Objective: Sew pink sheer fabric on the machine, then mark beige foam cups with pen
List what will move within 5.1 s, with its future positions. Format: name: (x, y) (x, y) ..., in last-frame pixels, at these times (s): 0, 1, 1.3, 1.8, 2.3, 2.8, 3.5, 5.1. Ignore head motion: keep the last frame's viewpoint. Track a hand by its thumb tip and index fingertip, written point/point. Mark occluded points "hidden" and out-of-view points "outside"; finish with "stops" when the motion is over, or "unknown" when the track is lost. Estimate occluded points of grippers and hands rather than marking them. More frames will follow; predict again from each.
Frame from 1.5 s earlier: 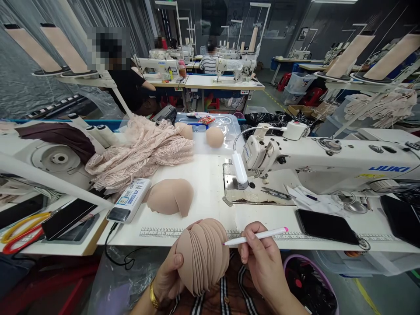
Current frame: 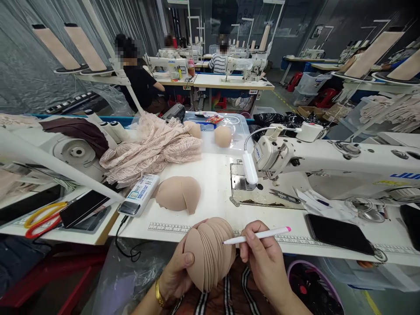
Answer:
white marking pen with pink end: (257, 235) (254, 238) (249, 243) (251, 241) (246, 243) (247, 244) (253, 242) (288, 292)
stack of beige foam cups: (209, 254) (208, 254) (209, 254) (208, 254) (208, 255) (208, 255) (212, 257) (230, 278)
left hand: (194, 254)/(202, 217) (194, 255)/(206, 224) (196, 254)/(210, 224) (194, 254)/(211, 225) (195, 254)/(208, 225) (197, 255)/(209, 225) (207, 269)/(203, 211) unknown
right hand: (247, 229)/(243, 240) (245, 232)/(239, 244) (240, 235)/(234, 248) (240, 234)/(236, 247) (235, 237)/(231, 251) (235, 238)/(230, 250) (234, 239)/(229, 224) (266, 291)/(266, 270)

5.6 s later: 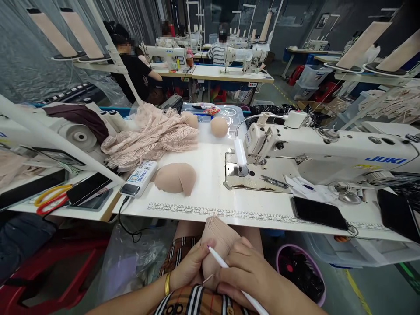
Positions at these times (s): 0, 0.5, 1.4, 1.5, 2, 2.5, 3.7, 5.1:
white marking pen with pink end: (238, 282) (252, 256) (249, 237) (249, 235) (245, 232) (250, 197) (242, 201) (242, 207)
stack of beige foam cups: (218, 247) (219, 249) (208, 235) (206, 229) (202, 218) (201, 223) hidden (199, 220)
left hand: (214, 237)/(226, 235) (215, 236)/(228, 222) (188, 230)/(205, 222) (187, 226)/(203, 216) (186, 220)/(202, 196) (183, 226)/(204, 203) unknown
right hand: (221, 285)/(213, 282) (223, 257)/(228, 253) unknown

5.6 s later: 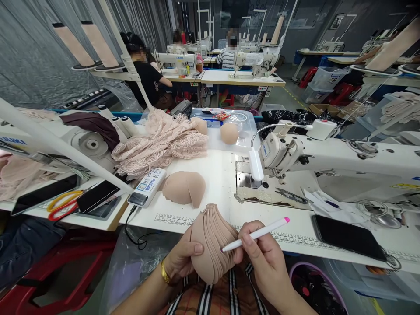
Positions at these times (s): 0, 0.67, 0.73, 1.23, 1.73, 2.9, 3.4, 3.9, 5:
white marking pen with pink end: (256, 234) (250, 236) (252, 235) (252, 235) (249, 237) (264, 241) (271, 228) (269, 227) (218, 213)
stack of beige foam cups: (213, 245) (213, 242) (214, 242) (213, 243) (214, 242) (209, 237) (184, 175) (189, 157) (180, 164)
stack of beige foam cups: (184, 188) (184, 188) (184, 188) (184, 188) (184, 188) (184, 188) (184, 188) (184, 188) (198, 202)
left hand: (205, 247)/(227, 223) (207, 246)/(230, 233) (208, 246)/(230, 228) (207, 246)/(225, 224) (207, 247)/(222, 222) (192, 227)/(208, 221) (180, 170)/(185, 157) (200, 152)/(200, 148) (207, 204)/(195, 194)
right hand: (245, 232)/(240, 243) (239, 234)/(234, 246) (241, 233)/(235, 245) (240, 234)/(234, 244) (238, 236)/(232, 245) (252, 232)/(245, 221) (259, 217)/(252, 212) (256, 214)/(250, 211) (214, 204)/(209, 196)

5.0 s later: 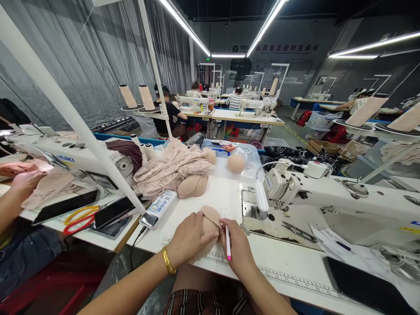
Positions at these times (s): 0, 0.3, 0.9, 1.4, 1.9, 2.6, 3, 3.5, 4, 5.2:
white marking pen with pink end: (228, 242) (219, 259) (229, 236) (228, 227) (221, 227) (234, 235) (242, 253) (258, 291) (267, 280) (282, 275)
stack of beige foam cups: (208, 227) (206, 239) (204, 238) (205, 238) (203, 242) (213, 244) (217, 273) (232, 304) outside (256, 314)
left hand: (217, 230)/(204, 219) (205, 217)/(203, 209) (188, 263)/(191, 226) (186, 271)/(195, 232) (188, 240)/(194, 220) (228, 259)/(219, 228) (227, 282)/(222, 256) (235, 290)/(231, 257) (229, 281)/(240, 274) (230, 282)/(246, 265)
right hand: (224, 231)/(219, 222) (219, 248)/(209, 239) (218, 231)/(222, 216) (217, 222)/(220, 210) (212, 219)/(212, 212) (222, 224)/(223, 217) unknown

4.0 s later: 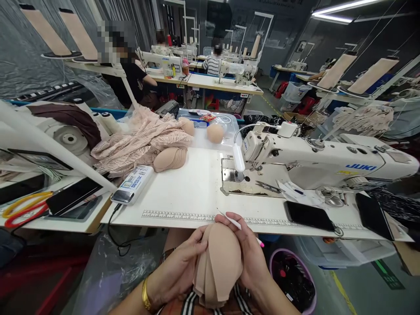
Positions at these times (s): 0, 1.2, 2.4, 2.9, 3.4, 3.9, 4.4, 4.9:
white marking pen with pink end: (239, 227) (251, 220) (254, 241) (249, 237) (263, 217) (261, 213) (262, 215) (259, 217)
stack of beige foam cups: (219, 262) (224, 256) (217, 232) (217, 227) (215, 226) (213, 224) (212, 226) (212, 229)
left hand: (207, 235)/(218, 227) (208, 235)/(222, 220) (199, 206)/(224, 211) (197, 207)/(219, 206) unknown
right hand: (242, 218)/(229, 217) (256, 216)/(240, 213) (236, 233)/(238, 218) (237, 228)/(233, 217) (253, 208)/(246, 216) (256, 205)/(249, 218) (253, 206)/(246, 217) (250, 209)/(242, 219)

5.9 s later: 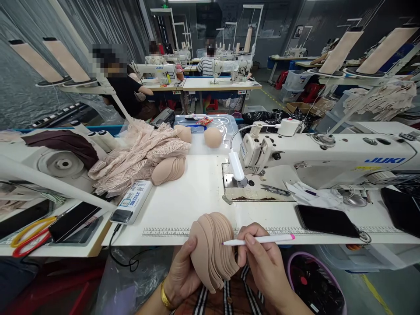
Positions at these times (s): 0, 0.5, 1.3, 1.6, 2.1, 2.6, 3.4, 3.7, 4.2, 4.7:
white marking pen with pink end: (259, 240) (258, 240) (257, 242) (254, 244) (254, 247) (254, 247) (251, 243) stops
left hand: (195, 236)/(211, 229) (196, 234)/(210, 228) (196, 232)/(214, 229) (196, 231)/(211, 228) (196, 230)/(219, 229) (197, 230)/(216, 227) stops
right hand: (247, 233)/(238, 243) (244, 234)/(236, 244) (243, 236)/(237, 243) (240, 237)/(234, 246) (240, 241)/(234, 250) (239, 240)/(233, 251) (236, 236)/(231, 246) (232, 238)/(227, 247) (236, 236)/(231, 247) (237, 236)/(232, 248)

